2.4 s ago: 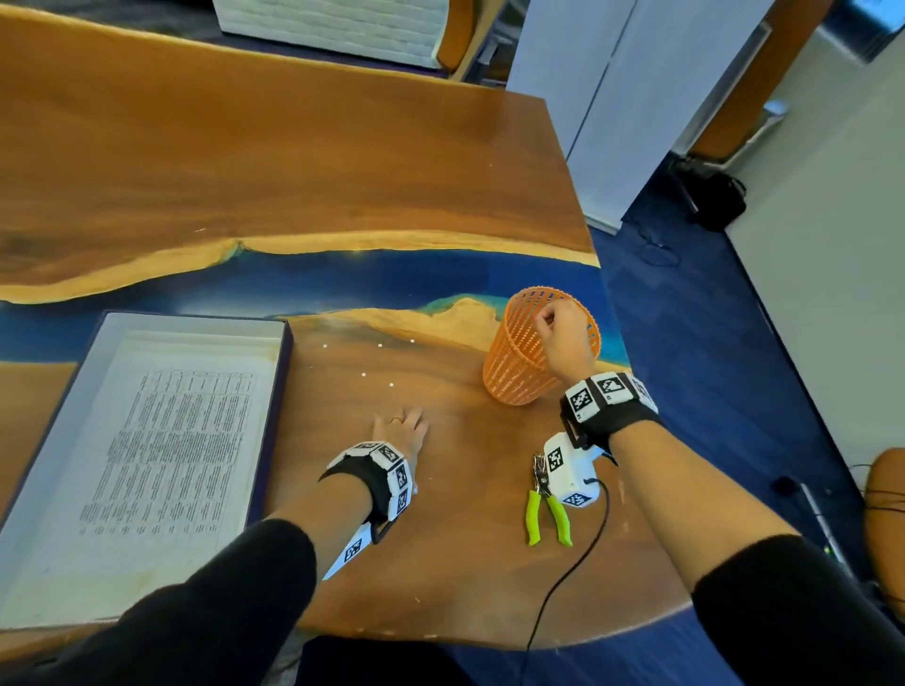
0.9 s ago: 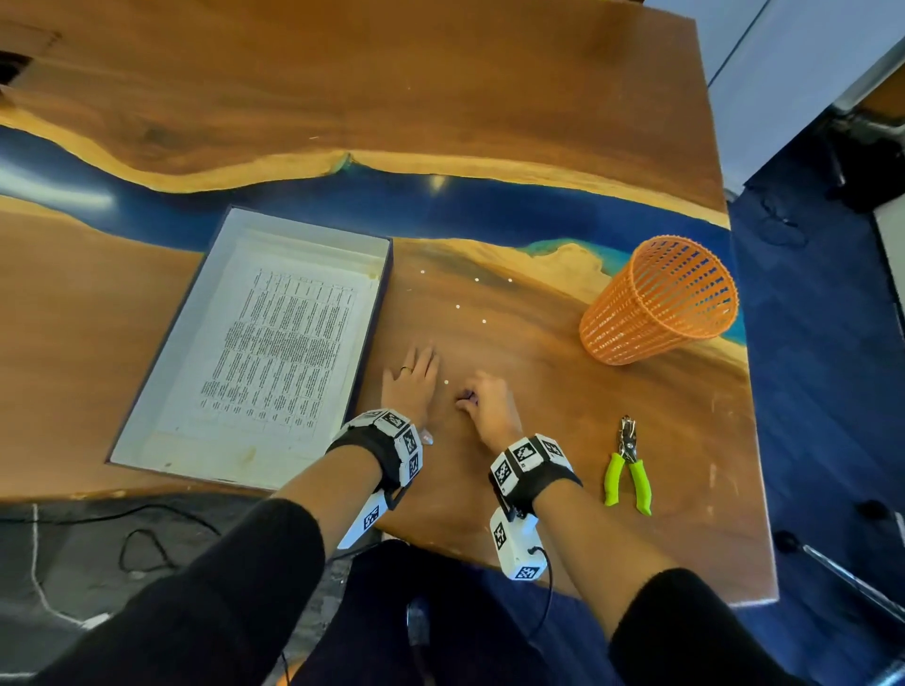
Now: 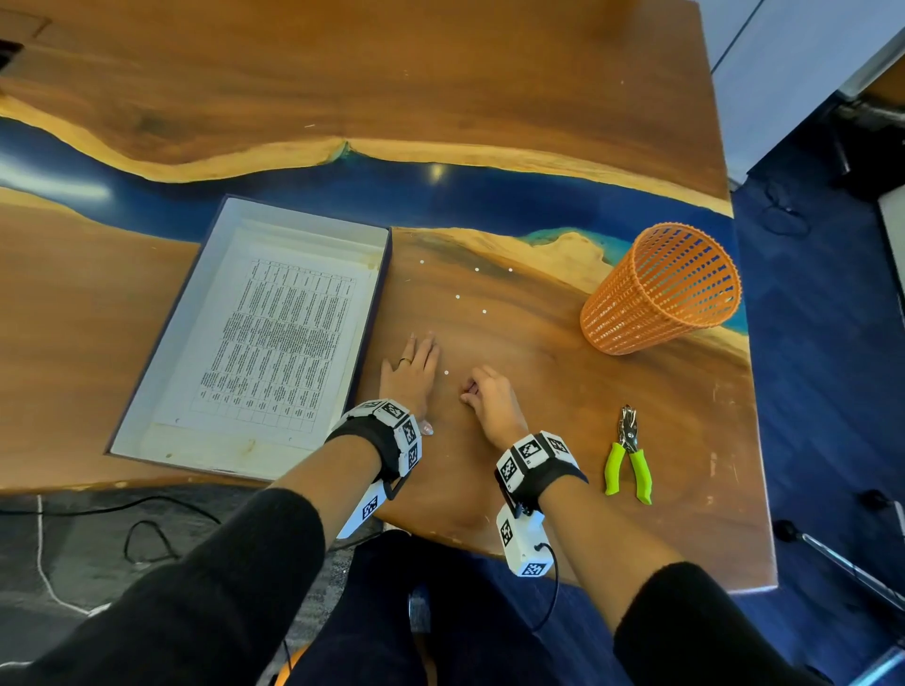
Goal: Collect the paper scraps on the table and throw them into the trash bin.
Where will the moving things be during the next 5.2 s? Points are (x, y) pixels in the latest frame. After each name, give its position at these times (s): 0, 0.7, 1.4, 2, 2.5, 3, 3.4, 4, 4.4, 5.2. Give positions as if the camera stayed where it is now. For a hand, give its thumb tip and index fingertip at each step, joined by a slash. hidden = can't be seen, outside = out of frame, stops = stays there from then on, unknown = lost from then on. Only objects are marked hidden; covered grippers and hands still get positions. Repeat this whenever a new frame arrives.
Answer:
right hand: (466, 397)/(467, 393) (472, 401)/(470, 402) (471, 403)/(471, 407) (472, 412)/(474, 409) (476, 405)/(473, 406) (485, 409)/(475, 408) (473, 412)/(477, 412) stops

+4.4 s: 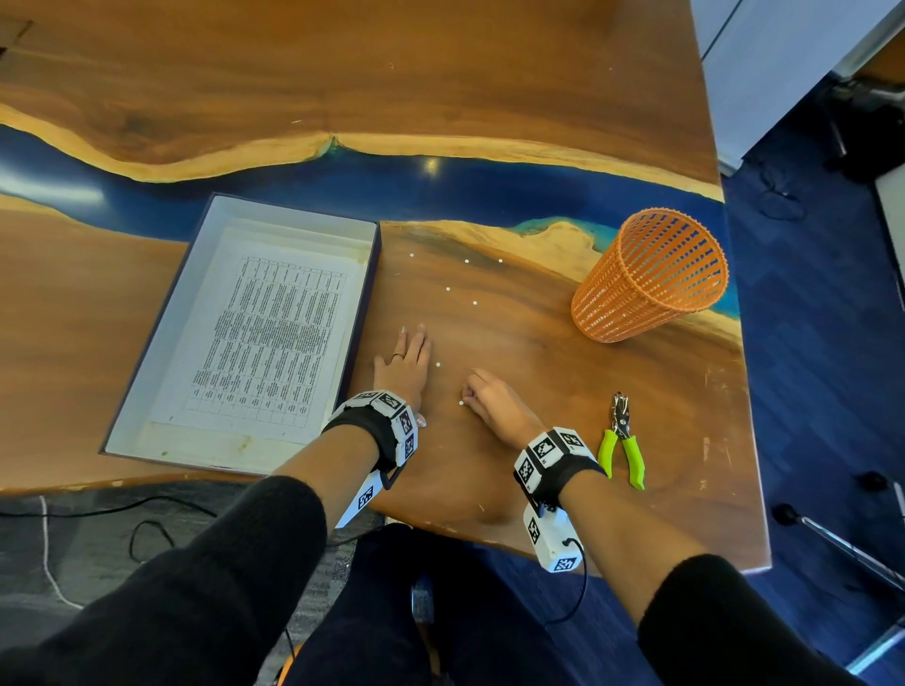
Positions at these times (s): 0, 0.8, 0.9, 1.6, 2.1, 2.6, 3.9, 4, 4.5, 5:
left hand: (421, 429)/(424, 336) (420, 428)/(424, 335) (421, 428)/(423, 335) (479, 418)/(498, 344) (481, 418)/(503, 344) (467, 405)/(485, 323) (415, 410)/(412, 324) stops
right hand: (465, 398)/(468, 402) (465, 399)/(468, 398) (465, 397)/(469, 396) (642, 232)/(635, 240) (669, 251)/(673, 257) (655, 217)/(660, 225) (440, 364)/(442, 365) stops

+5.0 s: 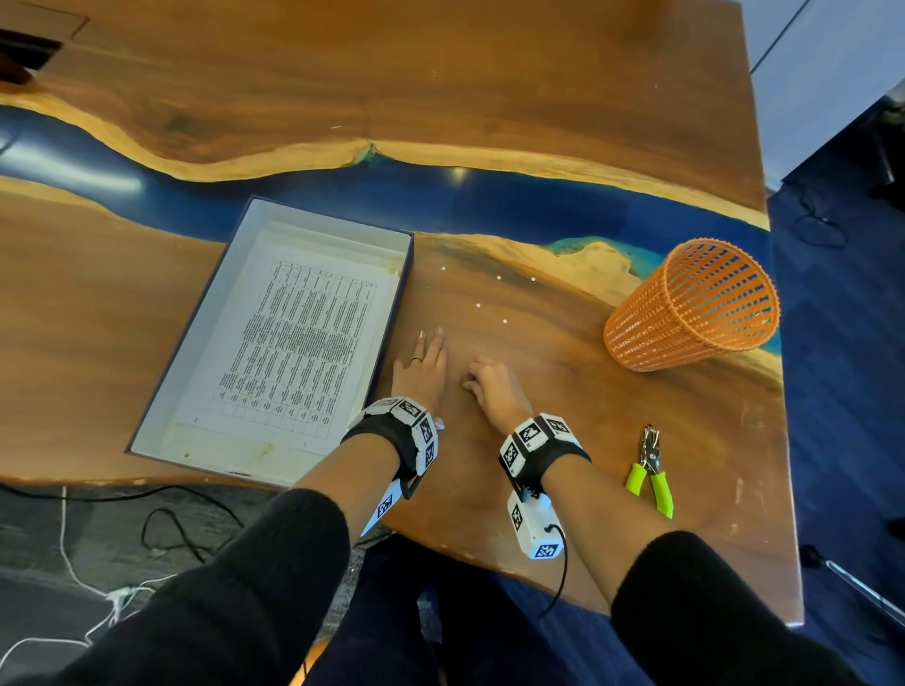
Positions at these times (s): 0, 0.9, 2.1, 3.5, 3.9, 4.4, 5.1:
left hand: (436, 428)/(440, 337) (467, 400)/(476, 335) (470, 393)/(463, 311) (475, 390)/(462, 309) (476, 390)/(466, 313) (477, 382)/(487, 322) (475, 396)/(486, 323)
right hand: (468, 383)/(470, 386) (574, 301)/(574, 302) (560, 277)/(557, 279) (508, 318)/(511, 322) (530, 295)/(526, 297) (706, 237)/(700, 243) (733, 259)/(727, 267)

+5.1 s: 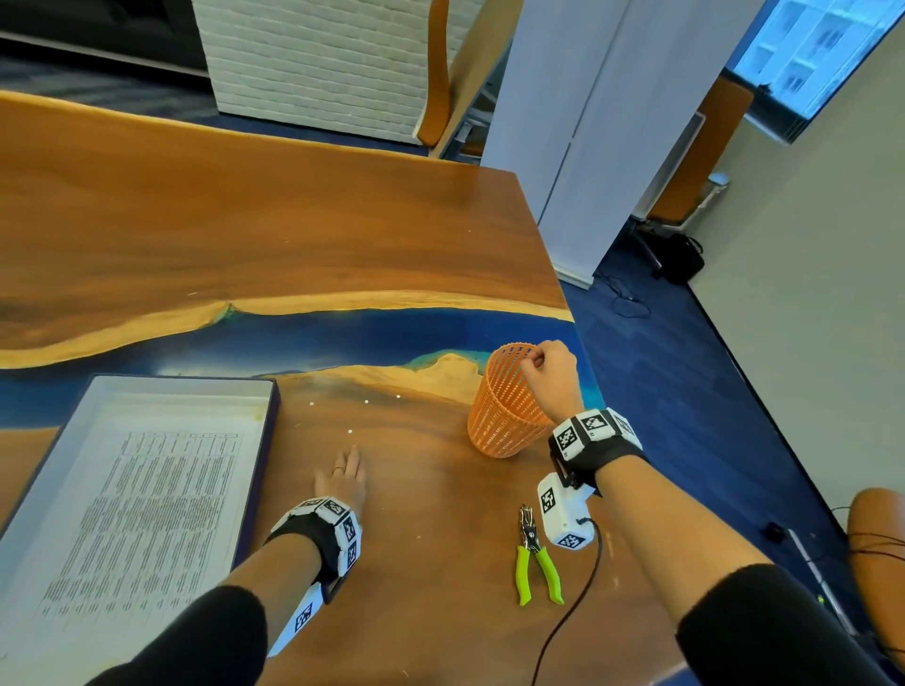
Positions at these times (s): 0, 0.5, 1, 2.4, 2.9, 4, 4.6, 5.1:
small white paper scrap: (349, 431) (349, 431) (349, 431) (388, 384) hidden hidden hidden hidden
left hand: (358, 524)/(358, 448) (343, 490)/(325, 418) (341, 495)/(326, 422) (351, 493)/(338, 427) (395, 497)/(387, 434) (359, 472)/(349, 409) stops
right hand: (528, 357)/(527, 364) (390, 401)/(385, 396) (349, 431)/(352, 428) (390, 382)/(389, 386) (520, 363)/(521, 370) (413, 362)/(407, 359) (400, 392)/(398, 394) (403, 394)/(401, 398)

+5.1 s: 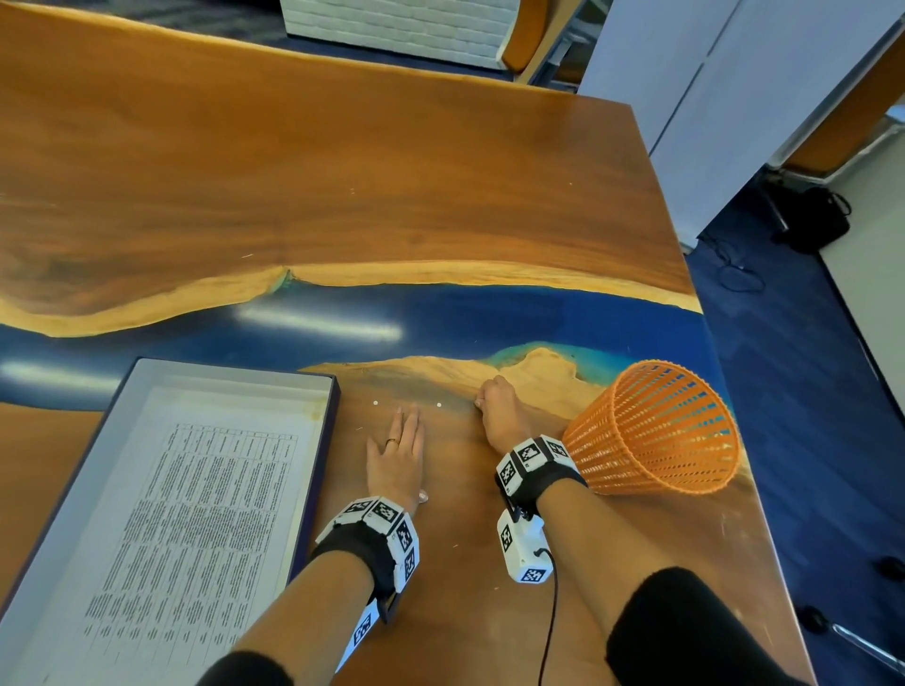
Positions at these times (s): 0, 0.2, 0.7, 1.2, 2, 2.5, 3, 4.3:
right hand: (484, 399)/(480, 403) (488, 406)/(482, 402) (547, 370)/(541, 379) (652, 399)/(647, 407) (447, 404)/(446, 400) (442, 401)/(442, 402) (448, 400)/(442, 402) (449, 405)/(445, 406)

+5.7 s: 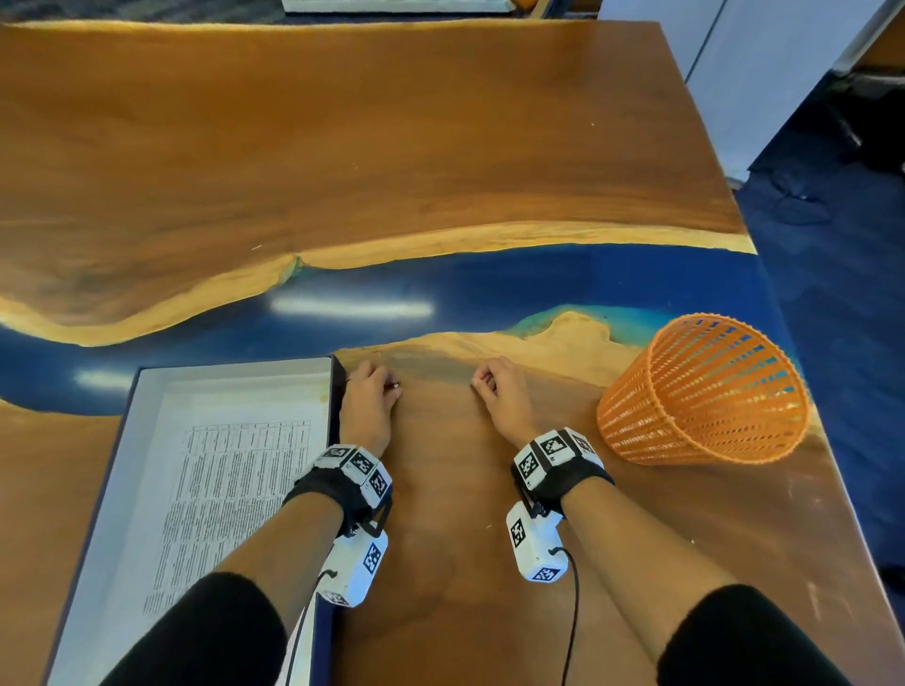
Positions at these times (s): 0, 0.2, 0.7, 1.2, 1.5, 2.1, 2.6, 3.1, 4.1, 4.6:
left hand: (398, 386)/(394, 385) (395, 383)/(392, 384) (394, 374)/(388, 371) (378, 387)/(383, 377) (391, 385)/(389, 379) (388, 376)/(388, 380) (380, 386)/(384, 390) (386, 371)/(390, 381) (724, 365)/(702, 372) (709, 390)/(721, 378)
right hand: (478, 378)/(475, 381) (478, 379)/(475, 380) (479, 380)/(476, 382) (493, 385)/(488, 386) (494, 387)/(489, 390) (494, 389)/(489, 392) (496, 391)/(491, 393) (497, 389)/(491, 391) (749, 378)/(763, 407) (744, 400)/(756, 398)

